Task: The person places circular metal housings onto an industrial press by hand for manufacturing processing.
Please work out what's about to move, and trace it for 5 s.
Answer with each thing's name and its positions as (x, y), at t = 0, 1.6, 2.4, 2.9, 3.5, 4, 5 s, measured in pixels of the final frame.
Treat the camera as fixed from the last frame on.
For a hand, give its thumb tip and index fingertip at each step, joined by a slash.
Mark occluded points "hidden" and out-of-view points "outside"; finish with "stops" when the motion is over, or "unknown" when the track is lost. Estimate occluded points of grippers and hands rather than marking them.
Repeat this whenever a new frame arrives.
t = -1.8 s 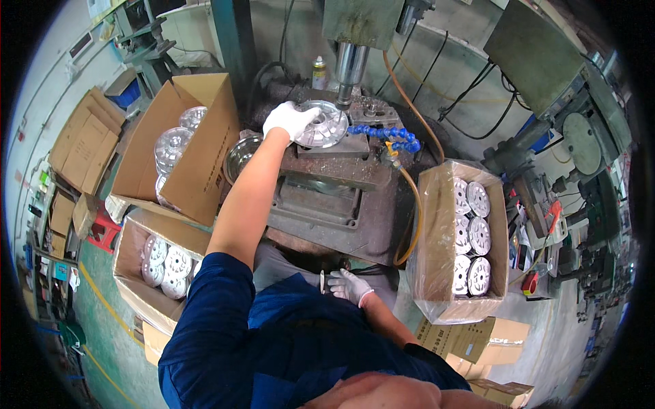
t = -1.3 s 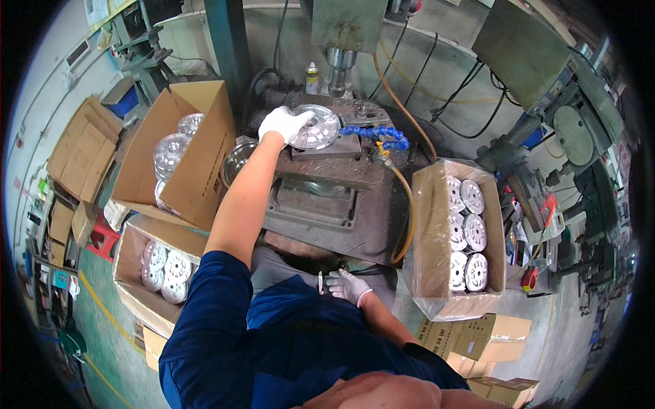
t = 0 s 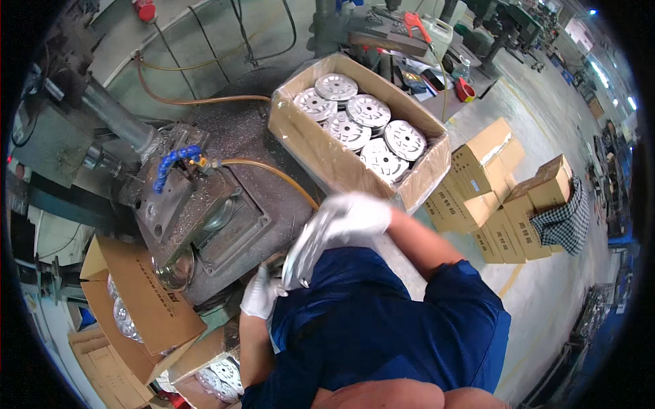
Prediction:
round silver metal housing: (305, 251) hidden hidden hidden hidden hidden (315, 100)
round silver metal housing: (223, 370) (223, 370) (227, 363) (226, 373) (171, 366) (229, 266) (161, 193)
left hand: (259, 267)/(282, 265) (237, 387)/(229, 385) (246, 378)/(241, 371) (230, 374)/(231, 372) (184, 371)/(181, 364) (243, 297)/(227, 272) (150, 191)/(135, 206)
right hand: (326, 231)/(316, 220) (338, 175)/(330, 178) (303, 229)/(303, 225) (309, 228)/(305, 226) (289, 250)/(282, 250) (249, 250)/(237, 248) (316, 258)/(314, 258)

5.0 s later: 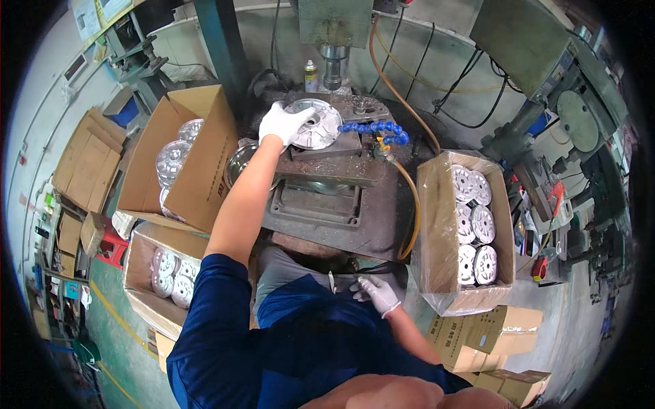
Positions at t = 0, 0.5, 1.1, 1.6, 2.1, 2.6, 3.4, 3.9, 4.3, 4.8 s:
round silver metal housing: (312, 124) (312, 126) (314, 125) (315, 127) (314, 127) (312, 127) (312, 122) (199, 208) (314, 275) (478, 225)
left hand: (311, 114)/(281, 107) (311, 115)/(294, 119) (310, 116)/(293, 118) (308, 117)/(295, 119) (309, 117)/(290, 119) (310, 116)/(291, 119) (293, 105)/(285, 107) (218, 213)/(230, 205) (316, 262)/(325, 274) (292, 236)/(303, 248)
right hand: (361, 280)/(356, 278) (353, 272)/(355, 265) (346, 269)/(334, 274) (347, 269)/(335, 275) (349, 269)/(336, 274) (349, 268)/(336, 273) (350, 267)/(337, 271) (342, 275)/(331, 280) (337, 280)/(335, 258) (486, 231)/(487, 228)

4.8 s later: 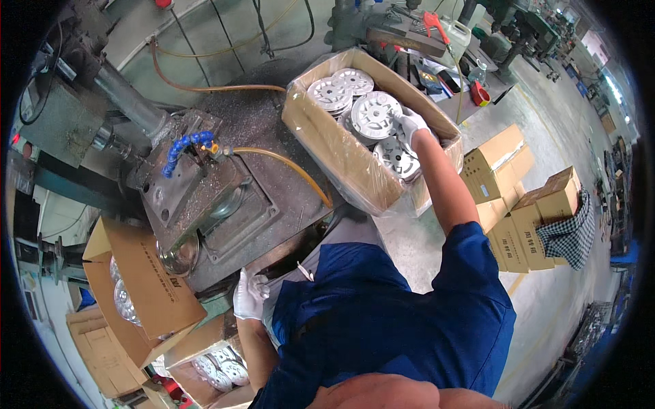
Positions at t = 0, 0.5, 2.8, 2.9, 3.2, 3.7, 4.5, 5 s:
round silver metal housing: (376, 115) (360, 120) hidden hidden (358, 124) stops
round silver metal housing: hidden hidden (184, 339) (184, 334) (188, 285) (240, 248) (169, 184) (170, 182)
left hand: (240, 271)/(259, 269) (225, 284)/(243, 280) (190, 367)/(189, 359) (188, 360)/(189, 353) (185, 314)/(190, 301) (203, 282)/(191, 264) (155, 180)/(149, 190) (158, 177)/(151, 192)
right hand: (390, 111)/(390, 106) (372, 116)/(381, 112) (284, 263)/(279, 263) (279, 269)/(273, 269) (263, 247)/(267, 273) (257, 233)/(253, 228) (307, 253)/(304, 252) (314, 247)/(314, 247)

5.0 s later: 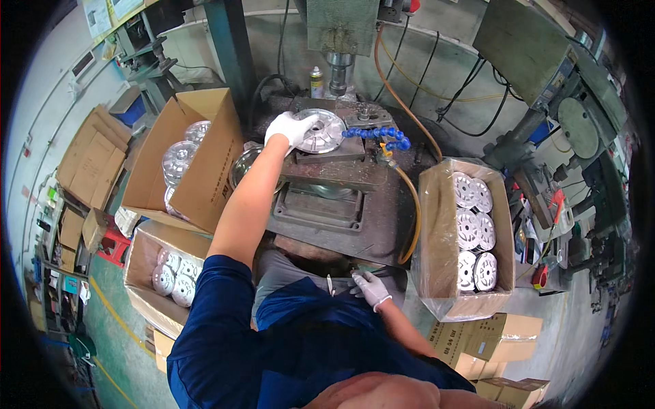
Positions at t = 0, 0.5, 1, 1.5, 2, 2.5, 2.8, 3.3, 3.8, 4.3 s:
round silver metal housing: (316, 131) (314, 130) (318, 130) (318, 131) (318, 130) (319, 132) (316, 131) (308, 126) (234, 245) (427, 264)
left hand: (315, 119)/(293, 119) (313, 120)/(292, 121) (315, 120)/(297, 123) (315, 120)/(296, 123) (316, 119)/(296, 123) (314, 121)/(293, 122) (315, 119)/(294, 121) (287, 109)/(279, 112) (251, 240)/(268, 245) (339, 254)/(342, 261)
right hand: (354, 276)/(352, 275) (350, 279)/(347, 280) (353, 272)/(342, 275) (352, 271)/(340, 276) (353, 271)/(341, 276) (353, 272)/(341, 276) (353, 270)/(341, 275) (353, 271)/(342, 275) (339, 275)/(333, 270) (449, 264)/(451, 252)

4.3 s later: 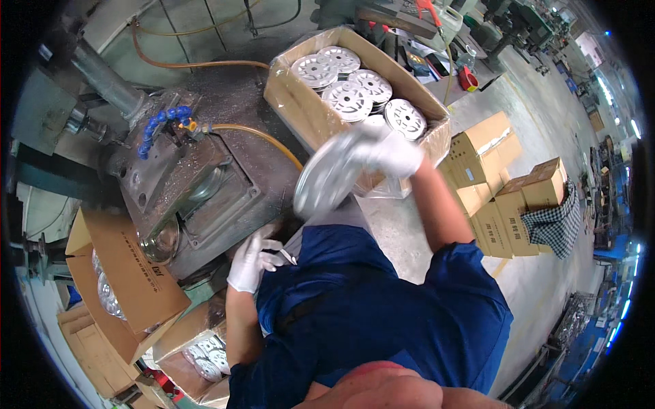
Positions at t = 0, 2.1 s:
left hand: (255, 237)/(270, 234) (235, 363)/(234, 364)
right hand: (350, 155)/(343, 140) (324, 202)/(323, 191)

